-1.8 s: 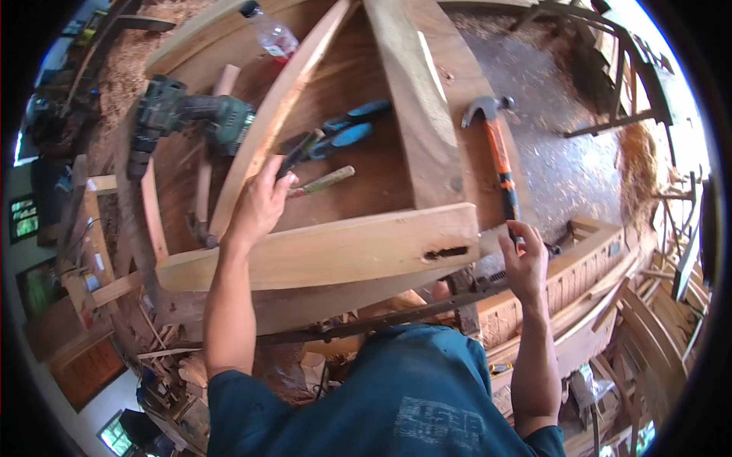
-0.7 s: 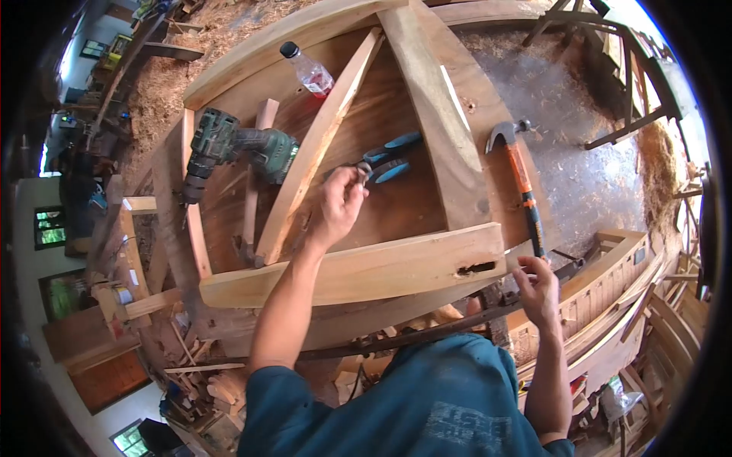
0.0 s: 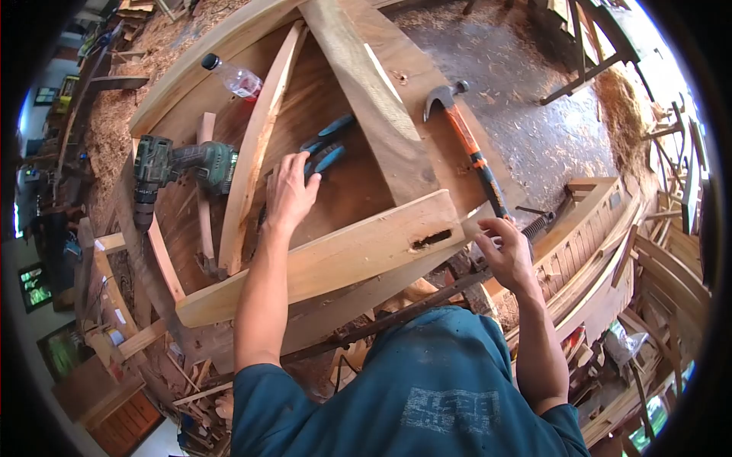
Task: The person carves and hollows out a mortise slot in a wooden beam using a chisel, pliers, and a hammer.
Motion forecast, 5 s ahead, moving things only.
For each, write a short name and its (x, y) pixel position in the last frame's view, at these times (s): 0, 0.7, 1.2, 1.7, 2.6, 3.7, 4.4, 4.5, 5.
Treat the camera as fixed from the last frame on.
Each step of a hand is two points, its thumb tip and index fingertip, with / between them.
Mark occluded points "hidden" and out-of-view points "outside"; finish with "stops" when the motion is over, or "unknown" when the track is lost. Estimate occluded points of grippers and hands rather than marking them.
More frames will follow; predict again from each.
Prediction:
narrow chisel with blue and black handle: (312, 166) (408, 238) (481, 273) (469, 261) (498, 266) (469, 274) (478, 246) (459, 254) (477, 248)
rusty all-metal chisel: (283, 191) (302, 208) stops
left hand: (317, 174)/(309, 157) (431, 251)/(419, 225) (493, 274)/(485, 262) (506, 253)/(499, 239) (521, 257)/(504, 262) (478, 259)/(461, 252) (490, 234)/(475, 238) (480, 236)/(464, 244) (491, 244)/(474, 239)
right hand: (478, 237)/(483, 226) (503, 225)/(500, 206) (507, 309)/(508, 233) (507, 284)/(508, 270) (546, 289)/(542, 283) (449, 302)/(454, 298) (504, 231)/(505, 246) (477, 253)/(478, 263) (514, 238)/(509, 246)

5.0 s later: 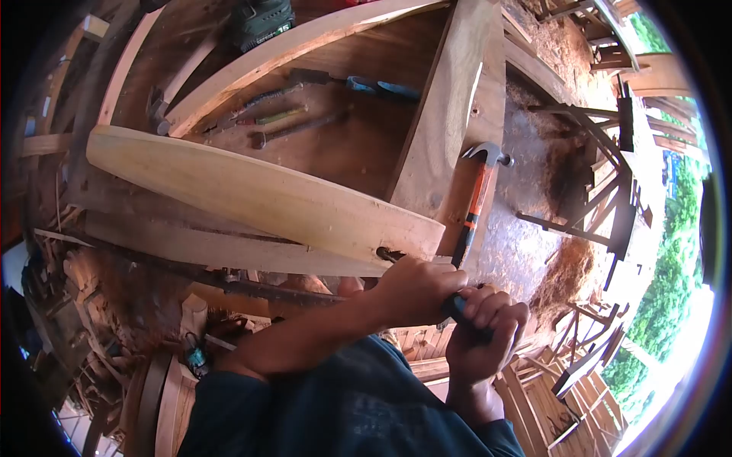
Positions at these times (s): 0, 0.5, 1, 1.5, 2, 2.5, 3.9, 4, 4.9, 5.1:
narrow chisel with blue and black handle: (451, 299) (445, 311) (306, 256) (294, 272) (356, 302) (326, 243) (410, 398) (406, 393) (439, 347) (469, 308)
left hand: (459, 303)/(450, 290) (474, 297)/(463, 295) (411, 244)/(394, 246) (376, 237)/(365, 224) (281, 200)/(264, 178) (272, 170)/(247, 155) (240, 154)/(218, 144) stops
right hand: (515, 321)/(496, 322) (515, 384)/(498, 362) (272, 267)/(294, 268) (270, 291)/(296, 290) (317, 296)/(333, 297) (226, 218)/(237, 206) (323, 385)/(342, 358) (337, 378)/(368, 358) (433, 387)/(440, 359) (501, 334)/(498, 317)

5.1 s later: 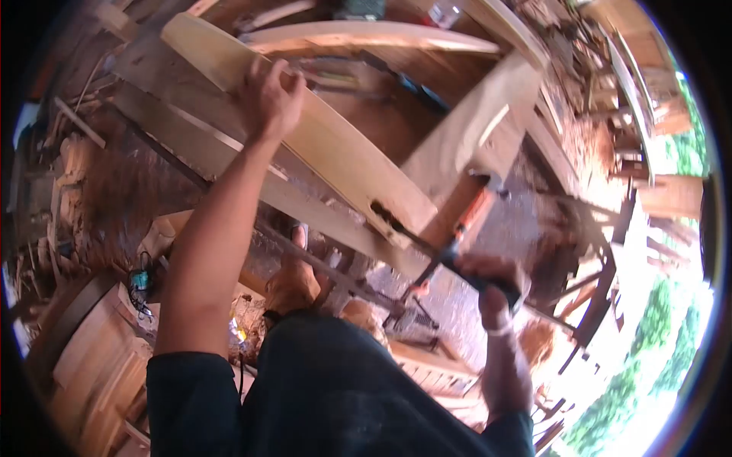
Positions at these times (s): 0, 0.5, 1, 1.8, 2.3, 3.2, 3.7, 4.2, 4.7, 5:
narrow chisel with blue and black handle: (452, 260) (452, 260) (428, 218) (447, 255) (446, 251) (427, 254) (430, 254) (429, 256) (492, 260) (468, 281)
left hand: (298, 76)/(285, 61) (298, 76)/(284, 61) (299, 78)/(284, 62) (300, 80)/(289, 64) (303, 82)/(294, 67) (341, 114)/(344, 105) (343, 114)/(344, 107) (343, 113)/(342, 109) (387, 320)/(409, 300) (385, 293)/(397, 279)
right hand: (479, 293)/(477, 283) (501, 288)/(488, 265) (435, 253)/(430, 245) (456, 289)/(454, 262) (458, 284)/(451, 268) (431, 276)/(446, 273) (433, 278)/(447, 267) (434, 282)/(444, 271) (480, 277)/(477, 276) (473, 314)/(488, 292)

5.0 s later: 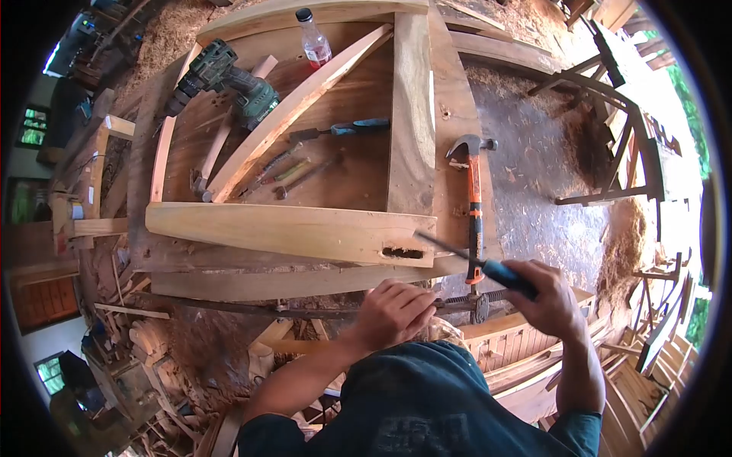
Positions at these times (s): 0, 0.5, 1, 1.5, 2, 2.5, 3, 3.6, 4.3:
narrow chisel with blue and black handle: (487, 266) (428, 256) (429, 257) (446, 256) (439, 259) (441, 256) (445, 258) (460, 260) (463, 262)
left hand: (430, 315)/(432, 300) (471, 281)/(460, 241) (460, 272)/(453, 261) (460, 276)/(459, 251) (355, 227)/(353, 212) (358, 220)/(354, 207) (339, 215)/(340, 206) (334, 218)/(334, 211) (291, 227)/(309, 215)
right hand: (508, 291)/(511, 263) (447, 289)/(449, 274) (433, 272)/(438, 262) (459, 270)/(460, 254) (461, 274)/(468, 267) (458, 266)/(468, 259) (450, 270)/(468, 265) (463, 268)/(483, 267) (469, 271)/(486, 266)

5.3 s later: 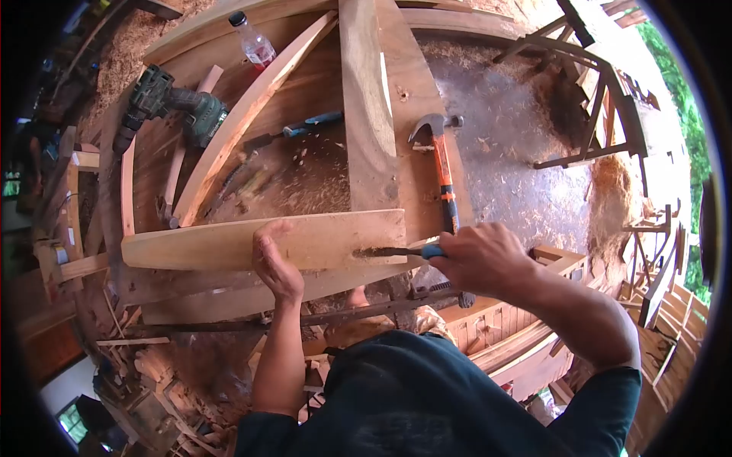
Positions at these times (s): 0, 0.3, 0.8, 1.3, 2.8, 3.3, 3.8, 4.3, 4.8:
orange and black claw hammer: (444, 177) (444, 177) (444, 177) (444, 177) (444, 177) (444, 177) (444, 175) (489, 238) (507, 307)
narrow chisel with blue and black handle: (427, 252) (420, 255) (489, 261) (411, 269) (277, 239) (300, 180) (236, 166) (243, 170) (239, 178)
rusty all-metal chisel: (269, 185) (269, 185) (269, 185) (269, 185) (269, 185) (269, 185) (269, 185) (302, 209) (369, 256)
left hand: (262, 237)/(280, 224) (268, 237)/(285, 223) (436, 344)/(441, 325) (456, 296)/(444, 249) (317, 234)/(307, 233) (302, 184)/(296, 173) (238, 172)/(234, 153) (287, 174)/(285, 159) (367, 258)/(377, 257)
right hand: (438, 262)/(457, 259) (434, 266)/(450, 264) (521, 285)/(515, 250) (464, 291)/(450, 266) (442, 245)/(451, 188) (442, 225)/(447, 196) (446, 227)/(450, 196) (460, 280)/(466, 273) (472, 325)/(483, 322)

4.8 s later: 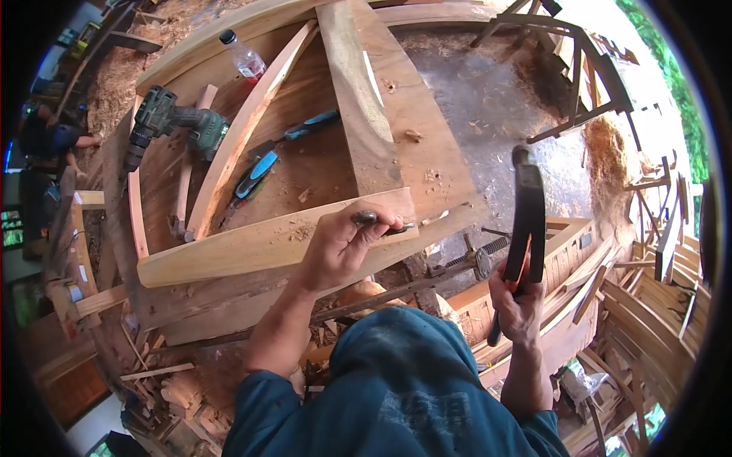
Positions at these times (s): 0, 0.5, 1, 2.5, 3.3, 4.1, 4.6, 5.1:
orange and black claw hammer: (520, 257) (471, 282) (462, 268) (448, 169) stops
rusty all-metal chisel: (383, 225) (391, 243) hidden (439, 206) (439, 206) (429, 211) stops
left hand: (383, 224)/(391, 222) (399, 253)/(407, 238) (392, 261)/(398, 236) (280, 201)/(354, 157) (410, 175)/(439, 145) (364, 241)/(358, 191) (351, 240)/(355, 183) (349, 240)/(353, 180)
right hand: (491, 279)/(500, 275) (477, 292)/(483, 287) (481, 284)/(488, 279) (437, 173)/(417, 167) (440, 171)/(416, 167) (475, 217)/(478, 207) (464, 209)/(476, 217) (474, 214)/(481, 220)

